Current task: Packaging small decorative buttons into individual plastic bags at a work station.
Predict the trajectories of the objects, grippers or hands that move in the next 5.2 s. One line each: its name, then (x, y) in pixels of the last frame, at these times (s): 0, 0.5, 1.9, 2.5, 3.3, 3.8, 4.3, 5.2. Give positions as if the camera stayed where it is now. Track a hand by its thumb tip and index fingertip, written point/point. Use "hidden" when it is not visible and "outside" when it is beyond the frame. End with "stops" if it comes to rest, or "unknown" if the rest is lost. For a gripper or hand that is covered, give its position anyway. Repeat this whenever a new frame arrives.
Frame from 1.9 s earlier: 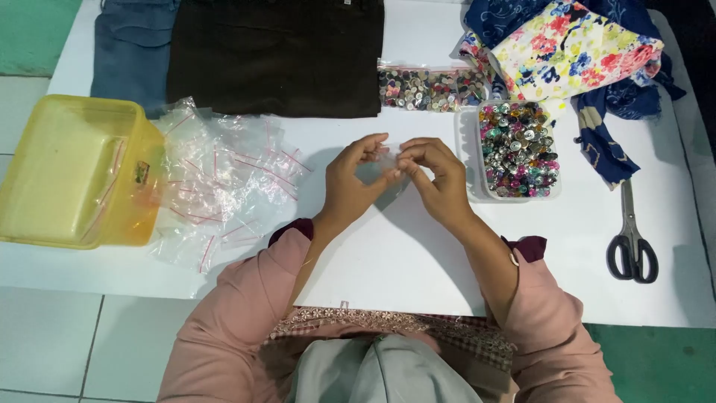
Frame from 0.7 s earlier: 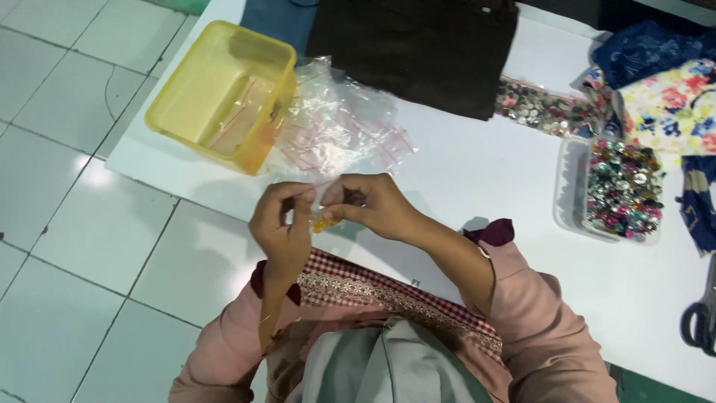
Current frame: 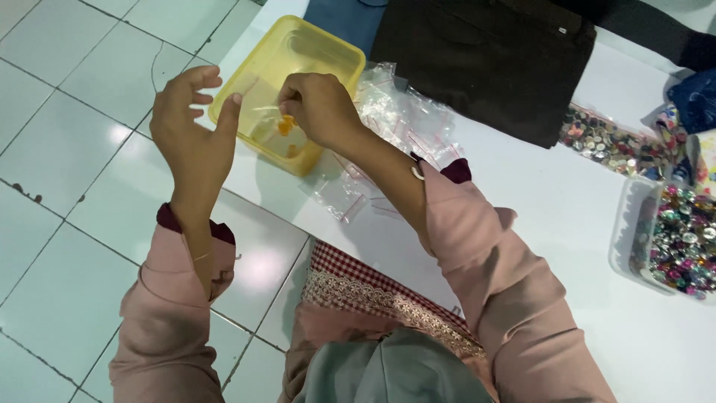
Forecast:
left hand: (234, 104)/(213, 72) (261, 138)/(261, 133) (548, 112)/(570, 96) (687, 213)/outside (667, 240)/(687, 232) (684, 224)/(698, 225) (699, 211)/outside (580, 162)/(595, 155)
right hand: (288, 109)/(286, 111) (297, 137)/(295, 131) (496, 164)/(505, 157) outside outside outside (715, 224)/outside (585, 200)/(586, 196)

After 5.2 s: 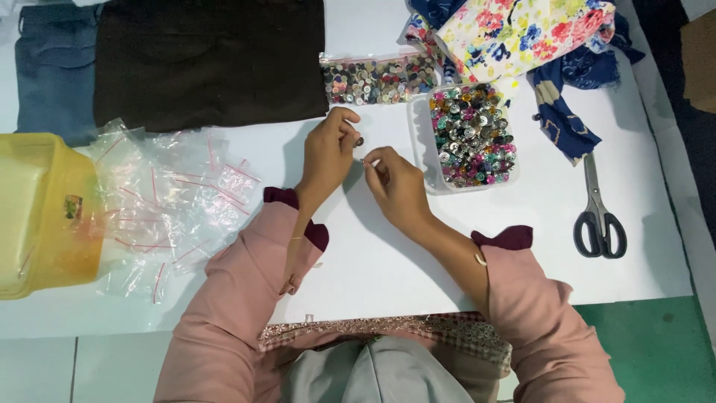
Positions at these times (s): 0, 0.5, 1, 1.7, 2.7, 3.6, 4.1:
shiny silver button: (365, 161) (361, 142) (363, 142) stops
left hand: (354, 134)/(356, 123) (347, 136)/(349, 128) (396, 136)/(402, 127) (475, 138)/(478, 124) (469, 129)/(478, 124) (351, 146)/(354, 140) (346, 154)/(349, 149)
right hand: (371, 166)/(368, 162) (371, 144)/(369, 143) (466, 107)/(467, 100) (510, 124)/(503, 115) (493, 136)/(496, 124) (370, 150)/(367, 149) (372, 147)/(370, 148)

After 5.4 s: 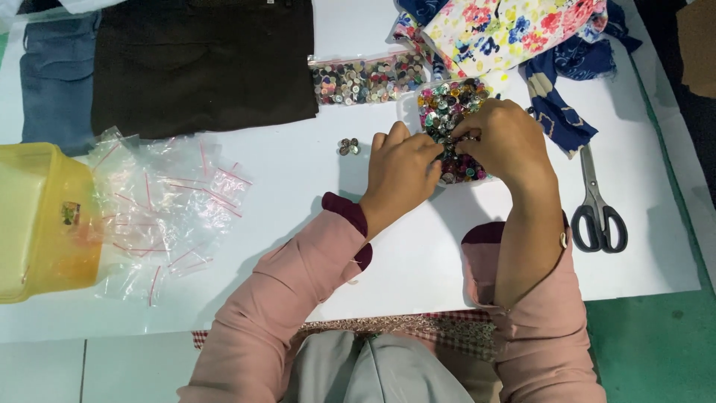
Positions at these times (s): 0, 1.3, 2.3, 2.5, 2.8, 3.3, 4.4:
left hand: (437, 161)/(441, 151) (440, 153)/(442, 137) (436, 134)/(439, 130) (403, 135)/(403, 127) (345, 141)/(345, 131) (335, 158)/(335, 146) (442, 122)/(449, 93)
right hand: (464, 147)/(460, 138) (464, 126)/(463, 120) (466, 116)/(472, 107) (437, 111)/(441, 106) (378, 132)/(373, 128) (363, 154)/(354, 152) (470, 110)/(455, 86)

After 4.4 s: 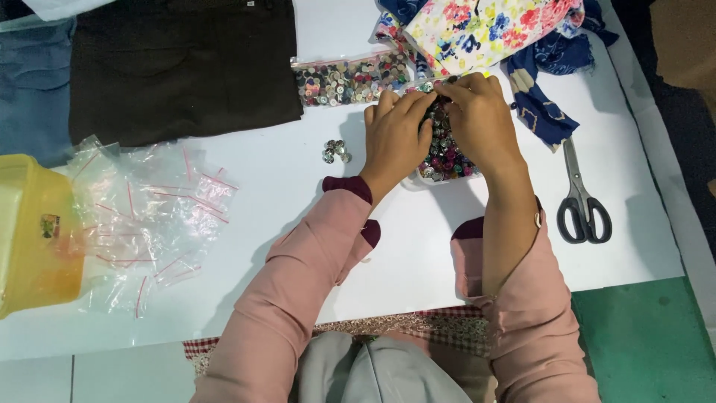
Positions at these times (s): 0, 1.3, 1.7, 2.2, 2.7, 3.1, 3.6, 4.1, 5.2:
left hand: (425, 122)/(431, 93) (429, 121)/(437, 107) (427, 111)/(441, 106) (425, 115)/(438, 107) (431, 123)/(425, 121) (423, 125)/(419, 130) (427, 128)/(425, 127) (407, 130)/(406, 127) (230, 221)/(220, 202)
right hand: (453, 110)/(437, 87) (462, 108)/(448, 96) (457, 120)/(447, 99) (461, 107)/(451, 99) (460, 107)/(454, 95) (460, 103)/(451, 97) (463, 96)/(453, 91) (433, 96)/(422, 95) (279, 204)/(280, 207)

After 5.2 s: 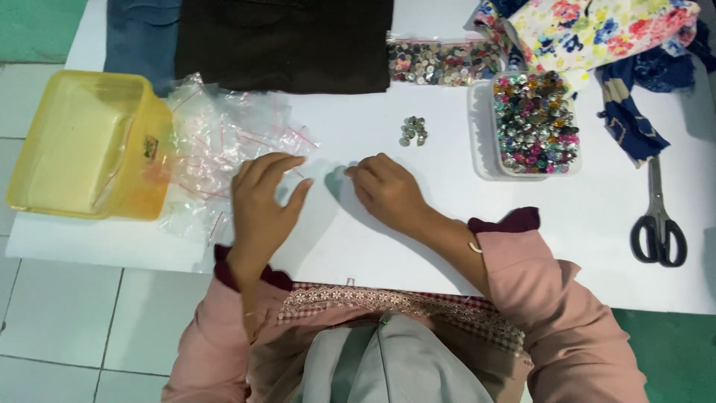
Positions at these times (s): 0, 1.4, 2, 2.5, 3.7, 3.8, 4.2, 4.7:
left hand: (311, 181)/(307, 161) (405, 147)/(387, 112) (394, 130)/(385, 130) (383, 125)/(386, 139) (404, 134)/(381, 89) (406, 134)/(381, 88) (408, 138)/(385, 93) (407, 138)/(389, 102)
right hand: (355, 174)/(355, 178) (396, 147)/(395, 126) (415, 123)/(405, 103) (395, 138)/(396, 134) (425, 147)/(425, 131) (425, 148)/(425, 132) (431, 150)/(427, 138) (429, 132)/(429, 125)

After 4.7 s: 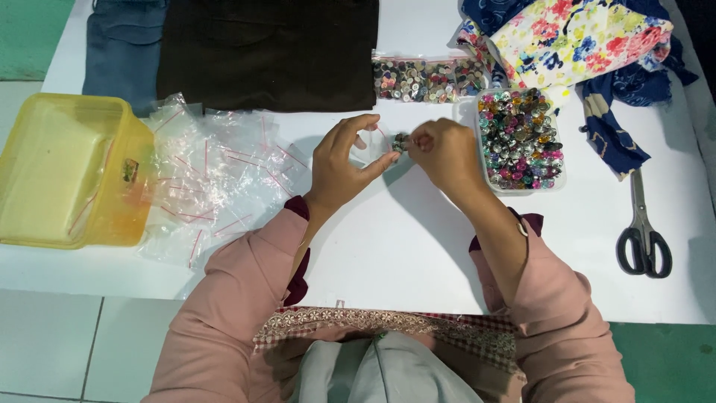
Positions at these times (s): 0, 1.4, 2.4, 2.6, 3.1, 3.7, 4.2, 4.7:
small clear zip bag: (371, 144) (384, 155) (368, 141) (369, 141) (374, 145) (374, 144) (368, 144) (368, 145)
left hand: (395, 151)/(377, 117) (400, 169)/(398, 119) (393, 151)/(373, 114) (393, 152)/(373, 115) (395, 155)/(378, 117) (396, 153)/(381, 117) (393, 153)/(374, 113) (395, 154)/(374, 114)
right hand: (416, 145)/(416, 138) (403, 149)/(391, 131) (409, 153)/(407, 146) (409, 158)/(410, 151) (400, 146)/(404, 135) (404, 135)/(404, 126) (395, 163)/(396, 150) (397, 168)/(398, 154)

